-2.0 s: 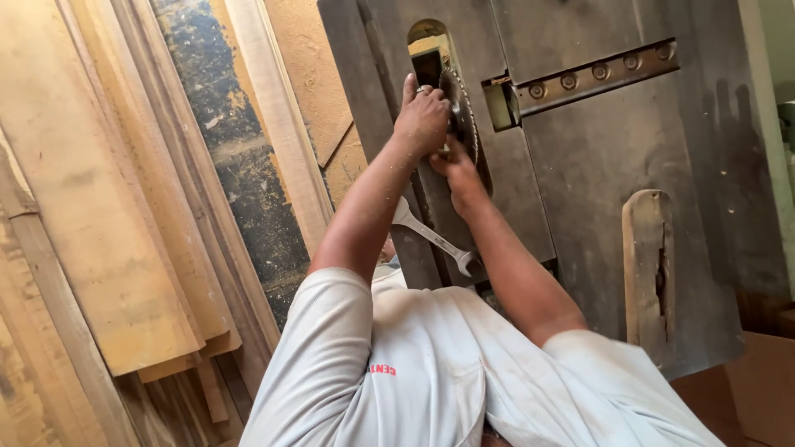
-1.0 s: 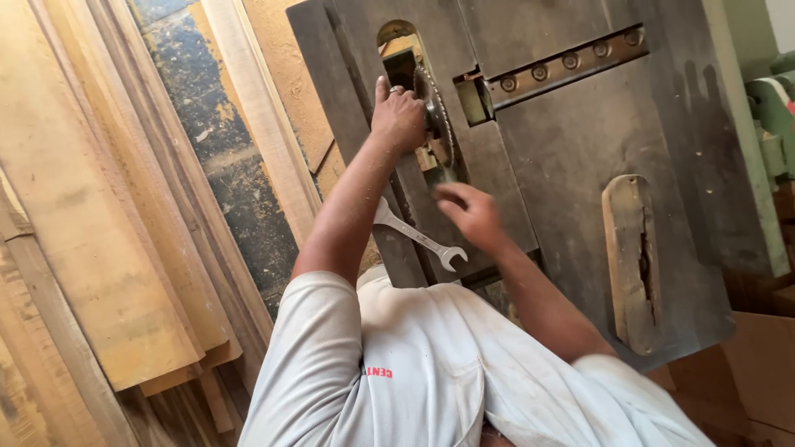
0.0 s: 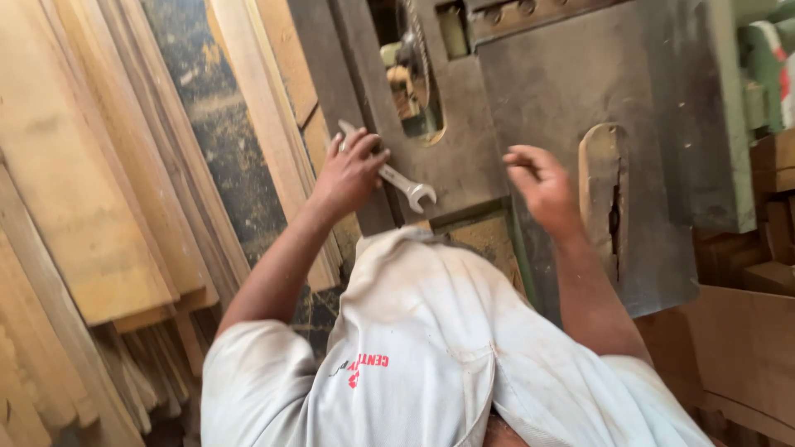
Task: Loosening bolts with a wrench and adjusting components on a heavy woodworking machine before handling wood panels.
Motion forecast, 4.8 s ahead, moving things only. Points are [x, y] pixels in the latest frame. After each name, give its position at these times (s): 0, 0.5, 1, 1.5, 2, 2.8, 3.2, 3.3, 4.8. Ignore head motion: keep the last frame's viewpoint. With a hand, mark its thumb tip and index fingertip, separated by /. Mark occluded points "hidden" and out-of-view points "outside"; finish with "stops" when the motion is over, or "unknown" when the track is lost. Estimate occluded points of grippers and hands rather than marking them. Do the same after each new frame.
silver open-ended wrench: [388, 173] [410, 170] [453, 127] [403, 37] [395, 39] [386, 37] hidden hidden [255, 192]
oblong slotted saw throat plate: [604, 205] [604, 205] [604, 205] [604, 205] [604, 205] [604, 205] [604, 205] [604, 205] [387, 61]
left hand: [379, 179]/[386, 149] [385, 170]/[380, 173] [420, 153]/[406, 141] [356, 108]/[349, 108] [374, 59]/[366, 51] outside/[373, 2] [367, 2]/[369, 2] [369, 5]/outside [241, 173]/[246, 169]
right hand: [518, 167]/[522, 145] [447, 190]/[448, 166] [482, 93]/[486, 79] [407, 1]/outside [394, 7]/[395, 4] outside outside outside [354, 57]/outside

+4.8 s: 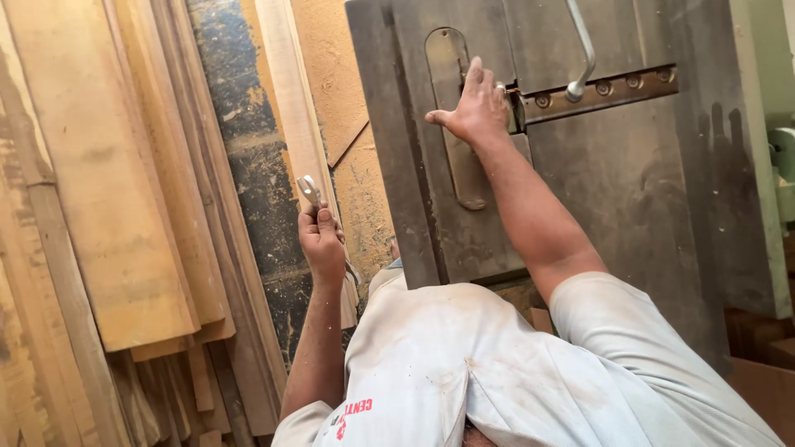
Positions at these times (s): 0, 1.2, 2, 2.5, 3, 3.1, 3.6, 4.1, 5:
silver open-ended wrench: [328, 228] [688, 304] outside hidden hidden hidden hidden hidden hidden
oblong slotted saw throat plate: [456, 119] [472, 101] stops
left hand: [323, 211]/[327, 207] [656, 308]/[689, 286] outside [641, 395]/[626, 379] [663, 395]/[646, 385] [663, 391]/[645, 382] [531, 420]/[512, 405] [546, 393]/[531, 381] [562, 375]/[545, 366]
right hand: [435, 116]/[483, 64] [683, 307]/[711, 302] outside unknown

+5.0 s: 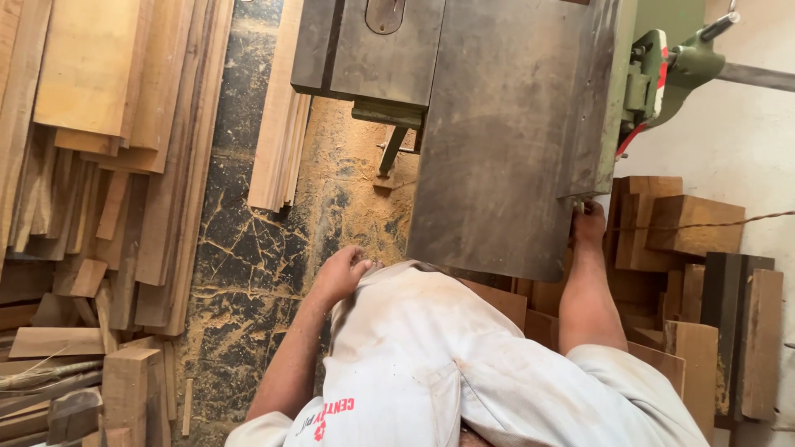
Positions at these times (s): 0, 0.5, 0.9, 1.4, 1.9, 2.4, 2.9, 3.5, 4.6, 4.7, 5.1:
wide wooden board with yellow mark and crack: hidden hidden hidden [309, 28] [292, 58] [393, 144] [392, 188] [393, 192] [382, 178] [375, 168] [346, 125]
left hand: [370, 264]/[363, 258] [302, 171]/[298, 166] [256, 93]/[263, 103] [248, 37]/[248, 52] [289, 133]/[283, 127] [337, 158]/[361, 169] [342, 193]/[338, 194] [340, 189]/[339, 189] [327, 176]/[335, 177] [315, 167]/[321, 167] [290, 160]/[269, 129]
right hand: [574, 201]/[582, 200] [630, 258]/[636, 259] [395, 174]/[406, 157] [320, 190]/[330, 167] [305, 166]/[313, 132] [381, 251]/[400, 235] [416, 294]/[420, 275] [418, 293]/[416, 276] [404, 286]/[394, 281] [391, 280]/[377, 277] [350, 234]/[336, 235]

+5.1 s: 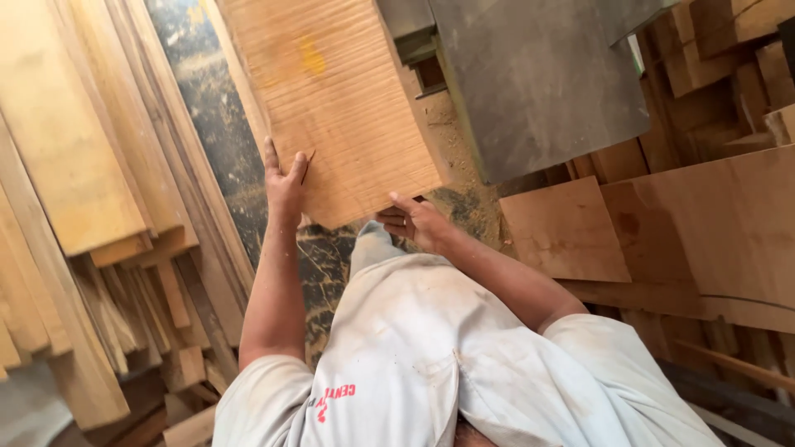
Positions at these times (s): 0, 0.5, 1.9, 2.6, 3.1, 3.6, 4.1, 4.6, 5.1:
wide wooden board with yellow mark and crack: [335, 89] [331, 67] [315, 41] [311, 24] [309, 12] outside outside outside outside
left hand: [304, 153]/[270, 137] [293, 132]/[263, 112] [277, 99]/[248, 82] [271, 81]/[243, 64] [270, 70]/[241, 54] [270, 51]/[241, 35] [266, 30]/[238, 17] [263, 15]/[237, 1] [267, 6]/[239, 3]
right hand: [395, 192]/[383, 201] [386, 180]/[376, 188] [344, 172]/[334, 135] [348, 133]/[327, 117] [348, 122]/[326, 107] [350, 102]/[326, 88] [348, 84]/[323, 68] [347, 68]/[320, 53] [335, 48]/[311, 31]

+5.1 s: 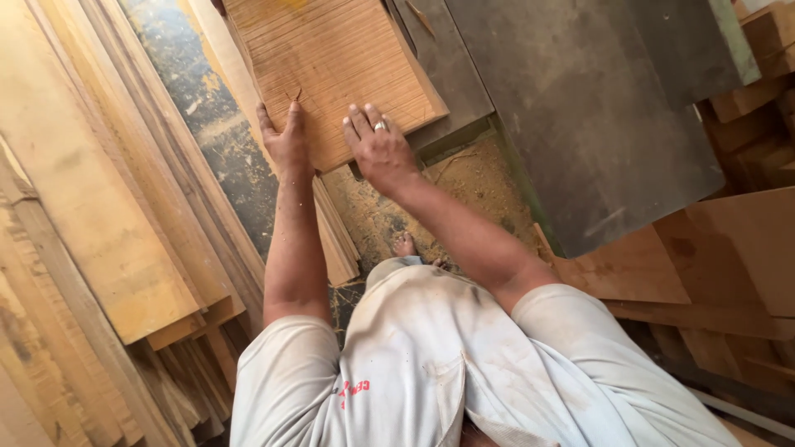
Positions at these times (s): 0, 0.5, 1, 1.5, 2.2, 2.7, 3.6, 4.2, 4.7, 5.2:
wide wooden board with yellow mark and crack: [323, 47] [310, 29] [311, 18] [307, 12] [300, 10] [310, 7] [321, 145] [450, 248] [662, 188] [777, 102]
left hand: [292, 103]/[259, 100] [278, 77]/[246, 76] [275, 59]/[244, 58] [274, 49]/[241, 49] [272, 43]/[241, 43] [272, 43]/[239, 44] [310, 233]/[279, 219] [423, 313]/[431, 279] [653, 219]/[617, 195] [753, 138]/[699, 116]
right hand: [369, 134]/[342, 121] [347, 110]/[334, 92] [341, 95]/[329, 74] [336, 87]/[325, 65] [336, 79]/[322, 57] [423, 187]/[417, 191] [457, 221]/[458, 195] [580, 281]/[569, 262] [706, 326]/[735, 272] outside

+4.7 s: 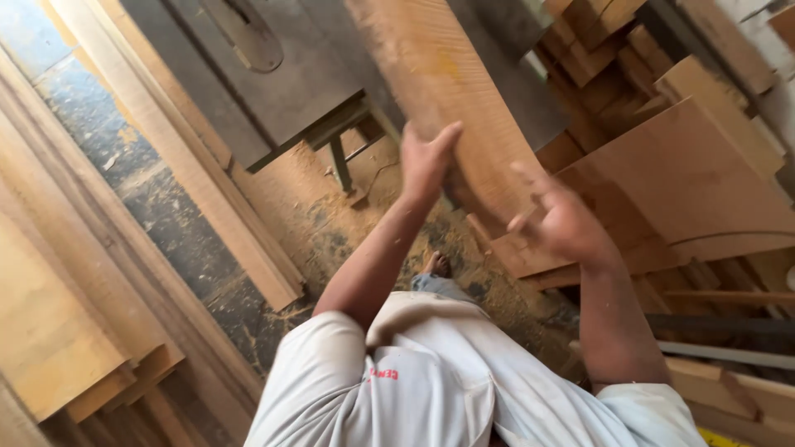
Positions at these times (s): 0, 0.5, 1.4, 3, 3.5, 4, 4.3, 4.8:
wide wooden board with yellow mark and crack: [453, 93] [542, 22] outside hidden hidden outside outside [616, 97]
left hand: [454, 124]/[433, 115] [544, 62]/[511, 56] outside outside [492, 23]/[484, 9] outside [498, 2]/[513, 16] [571, 141]/[571, 165]
right hand: [513, 209]/[528, 158] [612, 107]/[634, 28] outside unknown

